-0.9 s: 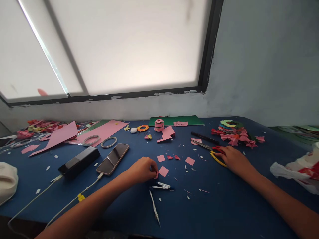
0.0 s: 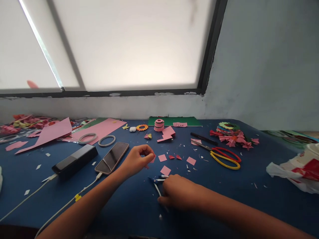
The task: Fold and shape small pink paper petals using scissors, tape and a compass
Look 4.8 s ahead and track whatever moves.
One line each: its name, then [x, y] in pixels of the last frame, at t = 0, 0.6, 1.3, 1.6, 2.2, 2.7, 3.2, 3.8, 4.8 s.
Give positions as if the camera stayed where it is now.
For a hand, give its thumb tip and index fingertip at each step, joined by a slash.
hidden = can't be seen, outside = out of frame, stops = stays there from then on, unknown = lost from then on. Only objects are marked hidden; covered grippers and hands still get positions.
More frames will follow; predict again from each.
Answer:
blue and white compass: [157, 185] [191, 141] [209, 172] [220, 175] [214, 170] stops
folded pink paper petal cluster: [153, 158] [162, 161] [172, 181] [172, 182] [171, 183] [171, 183] [174, 187] [172, 185] [173, 185]
left hand: [156, 155]/[154, 158] [162, 158]/[164, 156] [171, 176]/[171, 170] [172, 178]/[171, 172] [173, 178]/[173, 174] [172, 177]/[173, 177] [175, 183]/[176, 182] [176, 186]/[178, 178] [176, 185]/[179, 177]
right hand: [161, 205]/[170, 208] [182, 152]/[182, 156] [181, 173]/[179, 174] [186, 173]/[183, 174] [185, 175]/[181, 176] [183, 177]/[178, 175] [185, 178]/[180, 177] [185, 176]/[181, 177] [186, 176]/[181, 177]

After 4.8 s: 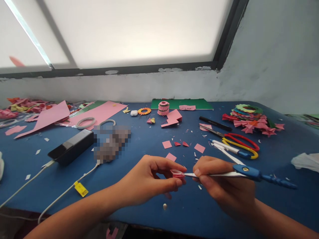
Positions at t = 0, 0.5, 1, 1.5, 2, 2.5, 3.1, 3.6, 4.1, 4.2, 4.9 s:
blue and white compass: [241, 168] [241, 169] [242, 170] [254, 170] [254, 174] [248, 173] [245, 174] [241, 174] [239, 169] [239, 164] [257, 182]
left hand: [186, 184]/[189, 173] [186, 184]/[189, 173] [184, 180]/[188, 172] [184, 179]/[186, 168] [186, 180]/[190, 164] [187, 180]/[190, 167] [188, 182]/[192, 168] [189, 181]/[192, 169] [190, 177]/[192, 166] [189, 179]/[191, 167] [187, 180]/[187, 172]
right hand: [201, 175]/[197, 179] [199, 175]/[195, 179] [199, 175]/[197, 180] [210, 174]/[208, 180] [205, 176]/[202, 180] [201, 177]/[199, 180] [200, 177]/[197, 181] [195, 176]/[195, 179] [197, 166]/[193, 165] [197, 161]/[194, 161] [208, 179]/[204, 185]

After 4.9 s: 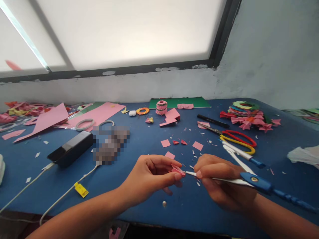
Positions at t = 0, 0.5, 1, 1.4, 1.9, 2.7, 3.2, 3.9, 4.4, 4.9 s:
blue and white compass: [248, 175] [257, 188] [252, 192] [252, 194] [254, 192] [257, 188] [253, 188] [249, 186] [259, 170] [210, 156]
folded pink paper petal cluster: [178, 171] [177, 170] [177, 171] [177, 171] [176, 171] [175, 169] [177, 171] [177, 171] [174, 167] [175, 162]
left hand: [184, 177]/[184, 169] [183, 174]/[184, 165] [184, 176]/[185, 167] [183, 174]/[185, 168] [184, 176]/[184, 169] [182, 173]/[183, 165] [183, 176]/[183, 167] [183, 176]/[184, 166] [180, 171]/[182, 162] [178, 167]/[181, 157]
right hand: [203, 175]/[198, 181] [203, 177]/[199, 183] [200, 176]/[197, 186] [199, 179]/[194, 188] unknown

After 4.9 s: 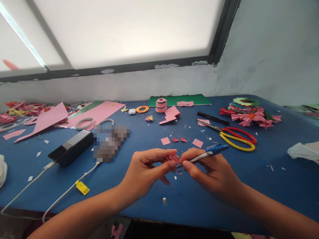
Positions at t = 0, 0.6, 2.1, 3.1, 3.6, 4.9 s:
blue and white compass: hidden hidden [211, 171] [203, 177] [204, 174] hidden
folded pink paper petal cluster: [174, 160] [174, 158] [173, 161] [173, 164] [174, 162] [176, 149]
left hand: [176, 164]/[180, 154] [177, 164]/[180, 153] [177, 165]/[178, 158] [171, 162]/[174, 165] [172, 162]/[176, 161] [176, 160]/[177, 147]
right hand: [185, 162]/[179, 165] [180, 166]/[177, 169] [180, 168]/[179, 174] [178, 168]/[176, 172] [178, 166]/[178, 170] [182, 153]/[180, 157]

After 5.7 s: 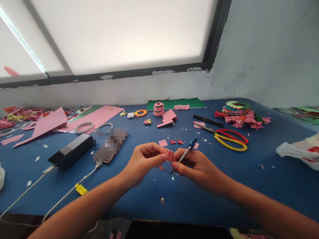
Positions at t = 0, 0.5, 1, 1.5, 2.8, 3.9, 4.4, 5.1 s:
blue and white compass: [189, 147] [202, 137] [205, 143] [205, 143] [205, 143] [205, 143] [205, 143] [193, 140]
folded pink paper petal cluster: [169, 156] [155, 139] [158, 142] [162, 146] [167, 152] [165, 149] [164, 166] [166, 169]
small folded pink paper petal: [180, 141] [180, 141] [176, 142] [155, 148] [158, 159] hidden hidden hidden
left hand: [169, 155]/[167, 157] [155, 140]/[153, 141] [156, 142]/[159, 140] [159, 148]/[160, 146] [164, 157]/[170, 153] [162, 149]/[164, 146] [167, 166]/[170, 169] [123, 132]/[123, 131]
right hand: [173, 163]/[173, 168] [202, 149]/[206, 149] [175, 143]/[173, 139] [171, 142]/[168, 141] [166, 154]/[168, 154] [167, 153]/[168, 147] [200, 130]/[201, 131] [202, 139]/[194, 142]

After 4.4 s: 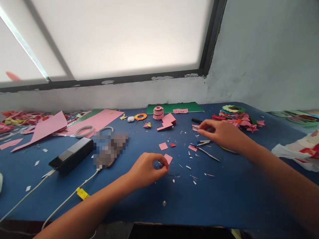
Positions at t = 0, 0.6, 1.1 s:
blue and white compass: [201, 147] [192, 143] [182, 161]
left hand: [168, 168]/[171, 171] [124, 135]/[125, 134] unknown
right hand: [199, 132]/[200, 133] [201, 142]/[194, 144] [195, 146]/[191, 144]

